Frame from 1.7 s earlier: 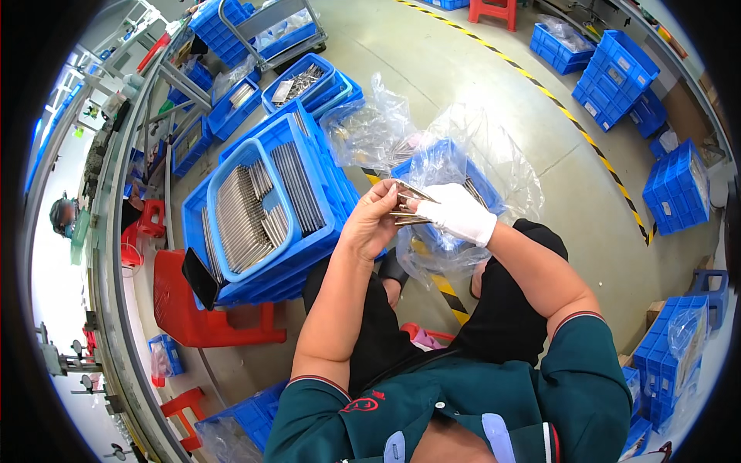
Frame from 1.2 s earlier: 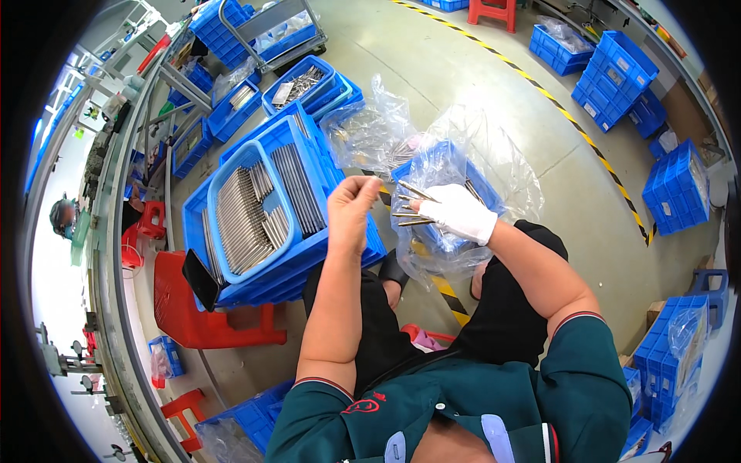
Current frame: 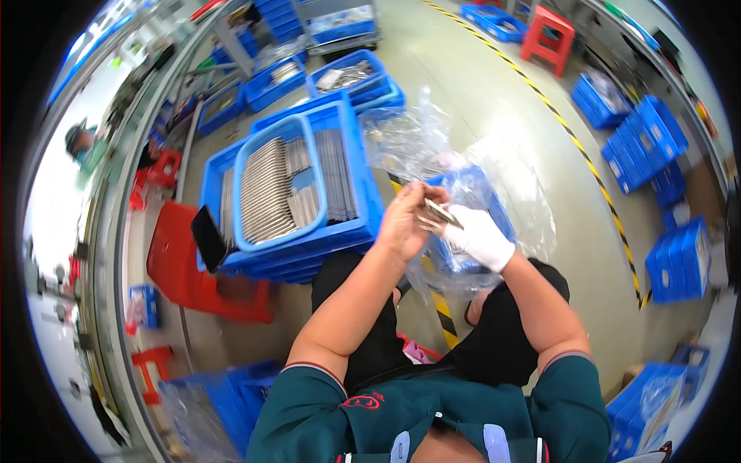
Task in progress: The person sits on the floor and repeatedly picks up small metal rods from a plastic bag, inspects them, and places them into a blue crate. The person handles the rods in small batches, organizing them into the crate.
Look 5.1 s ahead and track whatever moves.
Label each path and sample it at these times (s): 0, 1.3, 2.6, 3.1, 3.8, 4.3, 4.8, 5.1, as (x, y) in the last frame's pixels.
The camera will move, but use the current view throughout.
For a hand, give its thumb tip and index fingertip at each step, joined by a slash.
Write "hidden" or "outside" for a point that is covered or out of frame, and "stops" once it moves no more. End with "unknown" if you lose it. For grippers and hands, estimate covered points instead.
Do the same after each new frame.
bunch of metal rods: (439, 215) (264, 149) (255, 156) (260, 151) hidden hidden hidden hidden
left hand: (418, 181)/(429, 189) (442, 200)/(443, 212) (454, 207)/(459, 198) (451, 210)/(450, 207) (452, 213)/(454, 214) (452, 212)/(455, 214) (438, 204)/(442, 209) (432, 215)/(437, 218)
right hand: (439, 232)/(447, 228) (277, 148)/(281, 141) (265, 147)/(263, 150) (270, 122)/(270, 121) (474, 172)/(475, 173) (495, 241)/(495, 242) (462, 238)/(462, 238) (441, 209)/(445, 203)

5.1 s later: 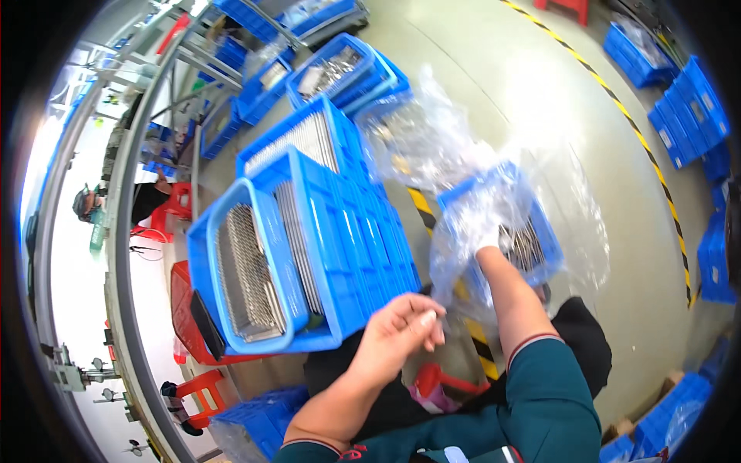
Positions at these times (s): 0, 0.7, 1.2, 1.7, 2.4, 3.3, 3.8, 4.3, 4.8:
bunch of metal rods: hidden hidden hidden (526, 244) (504, 379) (508, 348) (459, 301) (469, 259) (469, 270)
left hand: (430, 316)/(440, 311) (417, 317)/(429, 314) (420, 317)/(433, 315) (432, 278)/(448, 286) (519, 338)/(525, 347) (507, 310)/(519, 320) (431, 263)/(450, 272) (437, 255)/(447, 270) (438, 272)/(445, 274)
right hand: (469, 219)/(474, 211) (461, 218)/(465, 210) (473, 230)/(476, 226) (529, 255)/(530, 252) (498, 402)/(508, 398) (514, 366)/(522, 348) (466, 321)/(476, 312) (477, 270)/(483, 267) (476, 279)/(485, 272)

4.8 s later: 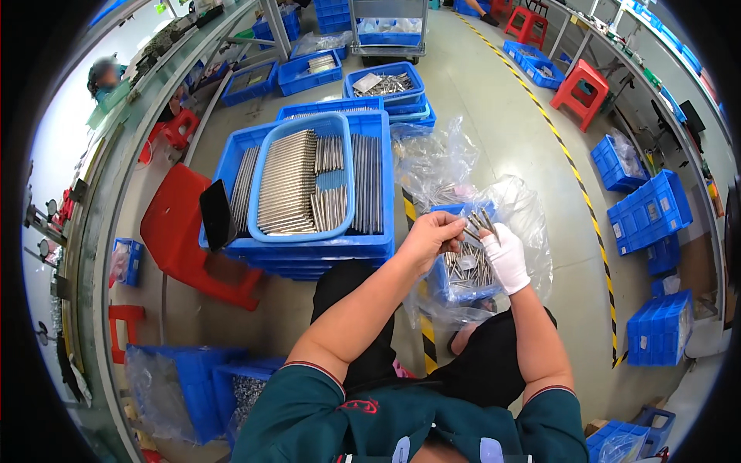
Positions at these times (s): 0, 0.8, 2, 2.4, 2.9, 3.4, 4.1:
bunch of metal rods: (478, 226) (477, 222) (478, 229) (471, 232) (465, 237) stops
right hand: (482, 232)/(485, 234) (480, 228)/(483, 232) (475, 238)/(482, 243) (476, 238)/(481, 243) (471, 242)/(476, 249) stops

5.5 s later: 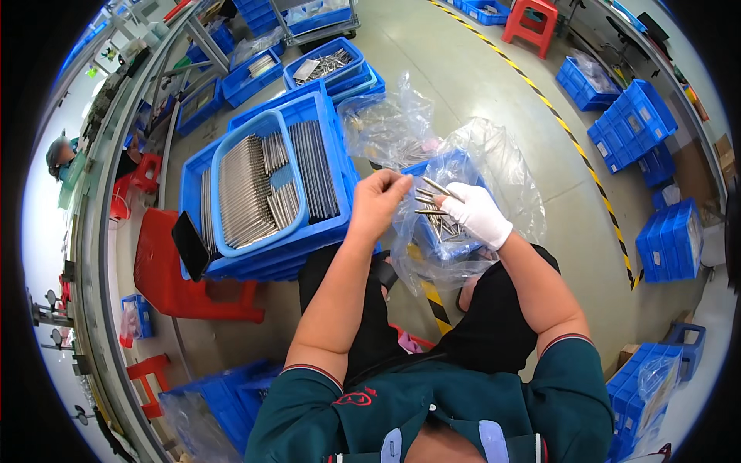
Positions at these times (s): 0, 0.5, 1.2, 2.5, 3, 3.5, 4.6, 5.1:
bunch of metal rods: (433, 198) (432, 211) (429, 219) (428, 202) (426, 220) (439, 190) (442, 188) (437, 197)
left hand: (411, 180)/(410, 185) (424, 187)/(422, 192) (441, 190)/(446, 199) (418, 171)/(412, 177) (426, 176)/(417, 180) (407, 172)/(412, 185) (413, 179)/(416, 184) (415, 182)/(420, 189)
right hand: (439, 199)/(444, 206) (436, 213)/(443, 218) (424, 223)/(424, 229) (432, 199)/(431, 211) (422, 223)/(417, 232) (442, 202)/(440, 211) (448, 200)/(449, 203) (444, 208)/(442, 218)

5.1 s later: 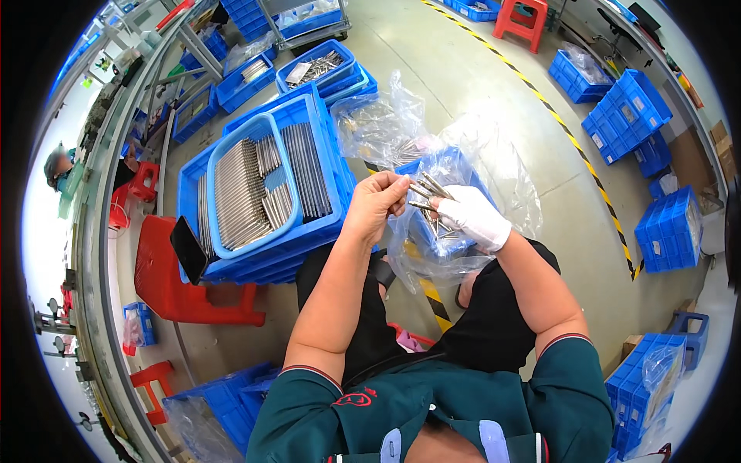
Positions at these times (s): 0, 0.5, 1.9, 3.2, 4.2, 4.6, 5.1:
bunch of metal rods: (427, 192) (428, 198) (423, 211) (366, 127) (234, 153) stops
left hand: (405, 178)/(410, 185) (412, 186)/(412, 194) (411, 186)/(411, 191) (427, 206)/(420, 209) (433, 211)/(438, 205) (437, 214)/(438, 205) (427, 208)/(434, 206)
right hand: (434, 203)/(433, 213) (437, 204)/(437, 218) (424, 213)/(430, 227) (366, 141)/(366, 141) (239, 141)/(240, 142) (239, 135)/(240, 137) (243, 137)/(244, 138)

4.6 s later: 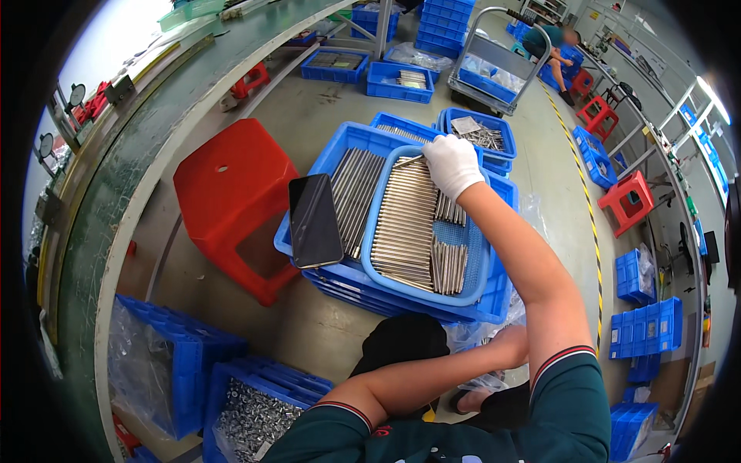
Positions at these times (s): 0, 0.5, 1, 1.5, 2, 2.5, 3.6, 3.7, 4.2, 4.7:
left hand: (536, 349)/(533, 340) (539, 344)/(536, 342) (539, 345)/(534, 339) (534, 346)/(535, 343) (528, 344)/(530, 341) (534, 344)/(532, 340) (529, 333)/(523, 327) (531, 333)/(525, 331) (538, 320)/(536, 322) (531, 327)/(528, 331)
right hand: (437, 157)/(434, 157) (440, 164)/(438, 164) (434, 164)/(431, 165) (460, 170)/(456, 162) (451, 169)/(451, 156) (451, 169)/(449, 161) (530, 187)/(534, 172) (566, 223)/(568, 214) (500, 332)/(498, 334) (474, 317)/(473, 319)

